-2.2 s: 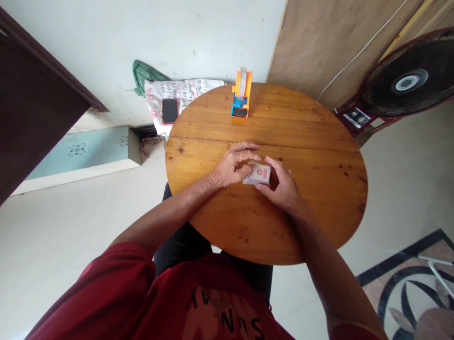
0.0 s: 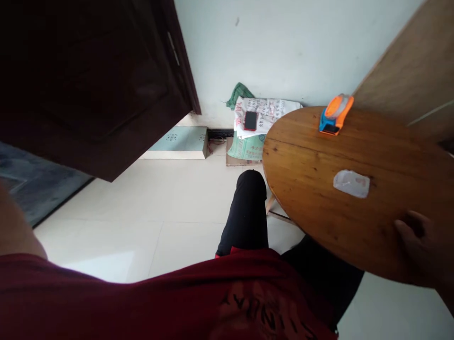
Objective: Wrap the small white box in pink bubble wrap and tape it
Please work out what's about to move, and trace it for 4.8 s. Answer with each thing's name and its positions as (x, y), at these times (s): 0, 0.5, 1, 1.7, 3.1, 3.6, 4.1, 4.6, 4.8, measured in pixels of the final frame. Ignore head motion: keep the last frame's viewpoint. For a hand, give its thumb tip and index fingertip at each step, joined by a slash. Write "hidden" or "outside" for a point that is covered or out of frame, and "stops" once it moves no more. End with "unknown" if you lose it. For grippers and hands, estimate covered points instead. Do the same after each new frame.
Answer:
small white box with red logo: (357, 185) (357, 185) (357, 185) (357, 185) (364, 180) (366, 180) (366, 180) (366, 176) (362, 178)
pink bubble wrap sheet: (352, 183) (352, 183) (352, 183) (352, 183) (360, 180) (361, 180) (361, 180) (362, 177) (358, 179)

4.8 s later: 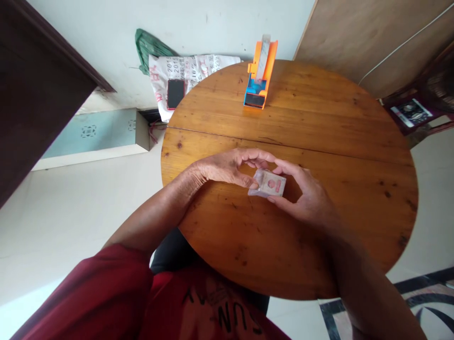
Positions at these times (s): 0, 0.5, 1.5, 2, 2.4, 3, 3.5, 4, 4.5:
small white box with red logo: (271, 184) (272, 185) (270, 186) (273, 188) (275, 188) (270, 201) (266, 201) stops
pink bubble wrap sheet: (267, 184) (269, 185) (268, 186) (270, 187) (281, 184) (286, 183) (278, 179) (277, 178) (271, 183)
left hand: (258, 191)/(277, 167) (259, 197)/(281, 162) (270, 198)/(283, 163) (270, 201)/(286, 153) (269, 205)/(290, 149) (274, 214)/(293, 154) (275, 171)/(284, 144) (274, 173)/(279, 170) (285, 191)/(287, 163)
right hand: (270, 194)/(271, 159) (276, 192)/(273, 177) (279, 179)/(276, 182) (288, 175)/(283, 179) (316, 165)/(306, 166) (334, 149)/(323, 152) (319, 124)/(314, 130) (320, 124)/(314, 123) (289, 156)/(292, 167)

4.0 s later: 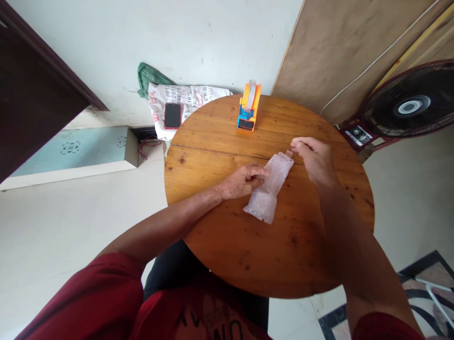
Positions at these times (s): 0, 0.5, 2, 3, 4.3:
small white box with red logo: (262, 205) (262, 205) (262, 205) (262, 205) (270, 194)
pink bubble wrap sheet: (270, 187) (265, 191) (278, 185) (270, 176) (262, 193)
left hand: (267, 182)/(270, 180) (277, 196)/(276, 174) (272, 170)/(262, 169) (260, 178)/(261, 162) (259, 216)/(264, 170)
right hand: (297, 144)/(293, 143) (277, 168)/(281, 177) (302, 169)/(294, 169) (300, 187)/(287, 171) (267, 206)/(266, 178)

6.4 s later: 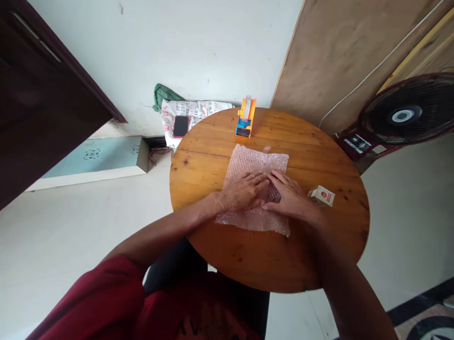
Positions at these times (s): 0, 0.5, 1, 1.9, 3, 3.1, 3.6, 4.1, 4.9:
left hand: (263, 201)/(269, 182) (247, 189)/(250, 177) (259, 220)/(268, 194) (258, 221)/(268, 191) (252, 201)/(254, 183) (252, 201)/(255, 182) (247, 197)/(252, 179) (238, 205)/(245, 188) (253, 233)/(262, 213)
right hand: (262, 204)/(266, 175) (261, 203)/(265, 174) (268, 194)/(267, 176) (274, 186)/(268, 177) (273, 191)/(268, 181) (269, 192)/(267, 182) (263, 210)/(264, 181) (265, 211)/(265, 181) (275, 193)/(270, 181)

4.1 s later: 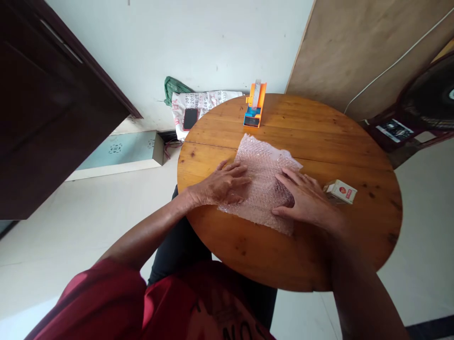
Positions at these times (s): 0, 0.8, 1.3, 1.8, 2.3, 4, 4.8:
small white box with red logo: (343, 192) (343, 192) (343, 192) (343, 192) (343, 192) (252, 171) (256, 184)
pink bubble wrap sheet: (262, 183) (260, 183) (257, 186) stops
left hand: (245, 199)/(252, 182) (259, 229)/(270, 209) (276, 260)/(285, 224) (270, 264)/(282, 227) (270, 228)/(280, 212) (266, 211)/(278, 179) (245, 182)/(254, 169)
right hand: (274, 207)/(275, 175) (285, 188)/(281, 175) (281, 184)/(276, 182) (270, 168)/(267, 165) (281, 179)/(274, 168) (251, 167)/(250, 160) (257, 198)/(255, 172)

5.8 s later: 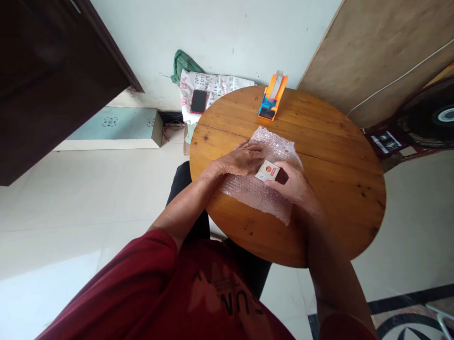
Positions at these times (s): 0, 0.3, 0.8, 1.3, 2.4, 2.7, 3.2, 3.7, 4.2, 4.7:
pink bubble wrap sheet: (264, 177) (265, 176) (263, 178) (264, 174) (272, 174) (275, 167) stops
left hand: (259, 168)/(265, 160) (258, 169)/(265, 161) (258, 168)/(266, 160) (254, 169)/(264, 159) (249, 196)/(247, 197) (260, 181)/(258, 183) (266, 169)/(266, 172) stops
right hand: (267, 182)/(269, 169) (267, 181)/(268, 169) (266, 181)/(269, 169) (266, 182)/(268, 168) (267, 181)/(266, 163) (267, 181)/(266, 165) (292, 170)/(278, 161) (282, 168)/(284, 173) stops

